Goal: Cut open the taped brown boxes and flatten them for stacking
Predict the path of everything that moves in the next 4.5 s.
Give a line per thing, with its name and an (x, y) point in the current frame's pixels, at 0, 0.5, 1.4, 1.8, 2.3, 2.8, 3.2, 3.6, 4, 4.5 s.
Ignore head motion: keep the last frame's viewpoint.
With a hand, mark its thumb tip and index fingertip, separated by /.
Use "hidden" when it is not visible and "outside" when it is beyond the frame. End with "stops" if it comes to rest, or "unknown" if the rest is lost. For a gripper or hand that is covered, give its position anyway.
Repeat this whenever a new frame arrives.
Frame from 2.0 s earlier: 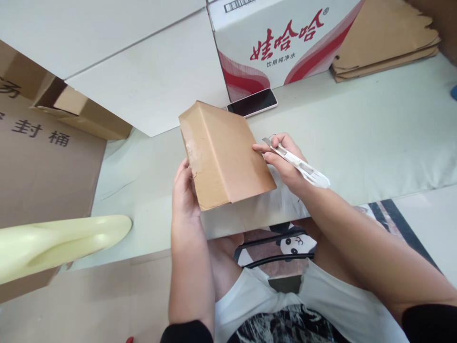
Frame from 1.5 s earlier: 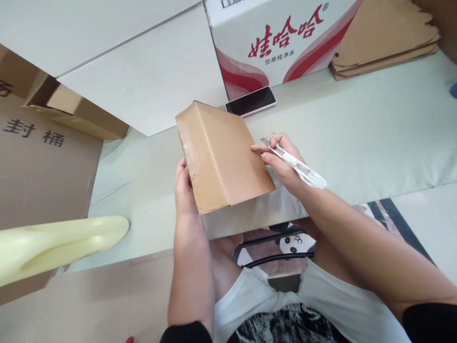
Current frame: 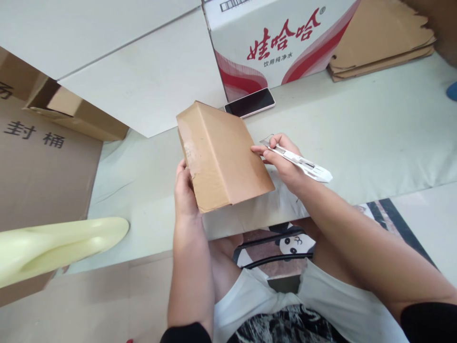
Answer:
white utility knife: (300, 161) (299, 161) (299, 162) (299, 162) (298, 162) (298, 162) (296, 160) (292, 160) (286, 159) (289, 155)
left hand: (191, 162)/(192, 163) (191, 162)/(192, 162) (188, 160)/(193, 160) (188, 160)/(192, 159) (186, 160)/(193, 160) (189, 161)/(192, 159) (193, 163)/(189, 158) (194, 165)/(187, 156) (194, 170)/(189, 159) (186, 162)/(192, 160)

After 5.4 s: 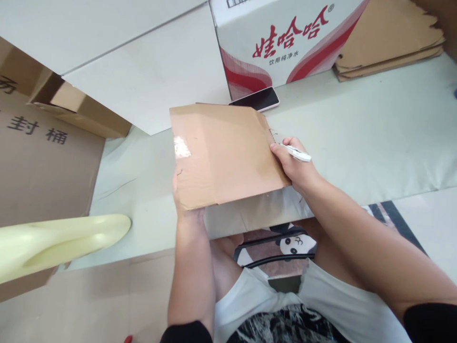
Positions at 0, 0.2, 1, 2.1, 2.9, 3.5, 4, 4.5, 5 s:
small brown cardboard box: (227, 155) (227, 155) (233, 144) (230, 147) (226, 143) stops
white utility knife: (296, 152) (297, 152) (316, 146) (300, 157) (310, 148) (309, 148) (307, 148) stops
left hand: (181, 166)/(191, 167) (183, 170)/(192, 172) (230, 194)/(214, 171) (199, 176)/(194, 153) (216, 173)/(196, 150) (221, 178)/(199, 154) (222, 176)/(197, 150) stops
right hand: (268, 145)/(284, 147) (269, 146)/(284, 148) (283, 130)/(296, 139) (266, 151)/(285, 144) (283, 142)/(294, 140) (280, 139)/(291, 141) (278, 140)/(290, 142) (280, 142)/(290, 142) (279, 144)/(289, 144)

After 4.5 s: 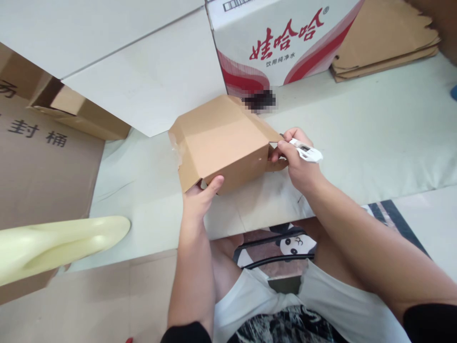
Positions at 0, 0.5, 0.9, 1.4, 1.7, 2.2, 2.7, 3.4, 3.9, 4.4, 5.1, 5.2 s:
white utility knife: (303, 150) (302, 150) (301, 150) (293, 152) (298, 151) (305, 146) (313, 145) (304, 148) (305, 148) (303, 148) (299, 149) (299, 149)
left hand: (220, 176)/(196, 152) (223, 176)/(198, 151) (222, 176)/(202, 156) (231, 180)/(215, 159) (230, 181)/(208, 154) (230, 173)/(205, 156) (226, 181)/(200, 153) (222, 180)/(188, 155) (221, 179)/(186, 154) (219, 177)/(196, 164) (220, 176)/(196, 161) (219, 176)/(193, 159)
right hand: (276, 143)/(287, 143) (276, 145)/(286, 145) (275, 147)/(285, 145) (269, 150)/(283, 145) (272, 145)/(283, 146) (279, 132)/(285, 144) (286, 130)/(294, 140) (274, 137)/(288, 143) (276, 137)/(288, 143) (274, 137)/(286, 144) (274, 145)/(284, 146) (274, 145)/(284, 146)

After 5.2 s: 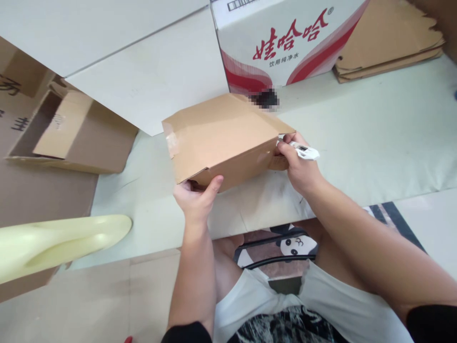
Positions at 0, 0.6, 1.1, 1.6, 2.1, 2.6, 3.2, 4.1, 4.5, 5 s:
small brown cardboard box: (227, 141) (228, 141) (228, 141) (228, 141) (228, 141) (228, 140) (234, 140) (241, 141) stops
white utility knife: (302, 150) (302, 150) (301, 150) (301, 150) (302, 149) (304, 149) (321, 146) (341, 147) (341, 145) (336, 147)
left hand: (222, 175)/(195, 158) (224, 175)/(202, 166) (222, 176)/(198, 160) (223, 175)/(201, 161) (222, 175)/(200, 160) (222, 175)/(199, 161) (221, 176)/(205, 172) (225, 179)/(215, 185) (224, 181)/(218, 185) (225, 179)/(218, 179)
right hand: (277, 145)/(287, 146) (276, 146)/(287, 147) (276, 146)/(287, 147) (276, 145)/(287, 147) (275, 145)/(287, 147) (279, 142)/(291, 144) (297, 133)/(309, 136) (315, 124)/(320, 137) (315, 120)/(317, 138) (309, 122)/(316, 140)

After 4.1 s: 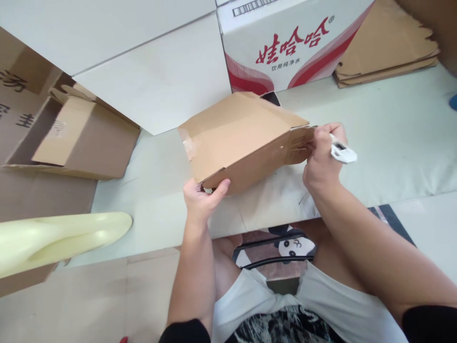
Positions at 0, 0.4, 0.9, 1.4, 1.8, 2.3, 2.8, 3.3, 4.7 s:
white utility knife: (339, 150) (340, 148) (335, 150) (336, 151) (333, 149) (336, 149) (336, 149) (335, 148) (329, 148)
left hand: (227, 179)/(216, 184) (225, 180)/(219, 184) (226, 178)/(220, 178) (225, 178)/(220, 178) (224, 176)/(220, 174) (223, 176)/(219, 174) (223, 177)/(220, 174) (221, 175)/(219, 172) (219, 174)/(217, 170)
right hand: (315, 127)/(320, 140) (315, 123)/(317, 141) (309, 125)/(316, 142) (306, 126)/(312, 144) (303, 126)/(307, 145) (303, 126)/(308, 145) (303, 126)/(308, 146) (299, 130)/(306, 146) (294, 131)/(303, 147)

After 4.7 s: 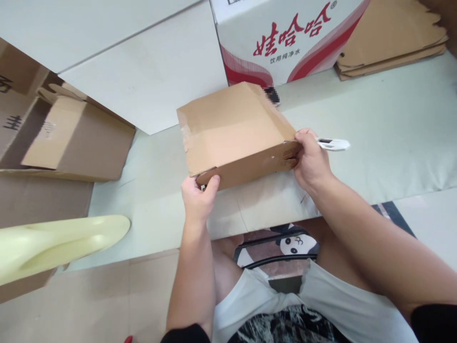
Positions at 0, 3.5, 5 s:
small brown cardboard box: (236, 134) (252, 184) outside
white utility knife: (332, 144) (323, 149) outside
right hand: (295, 128)/(304, 144) (282, 145)/(308, 137) outside

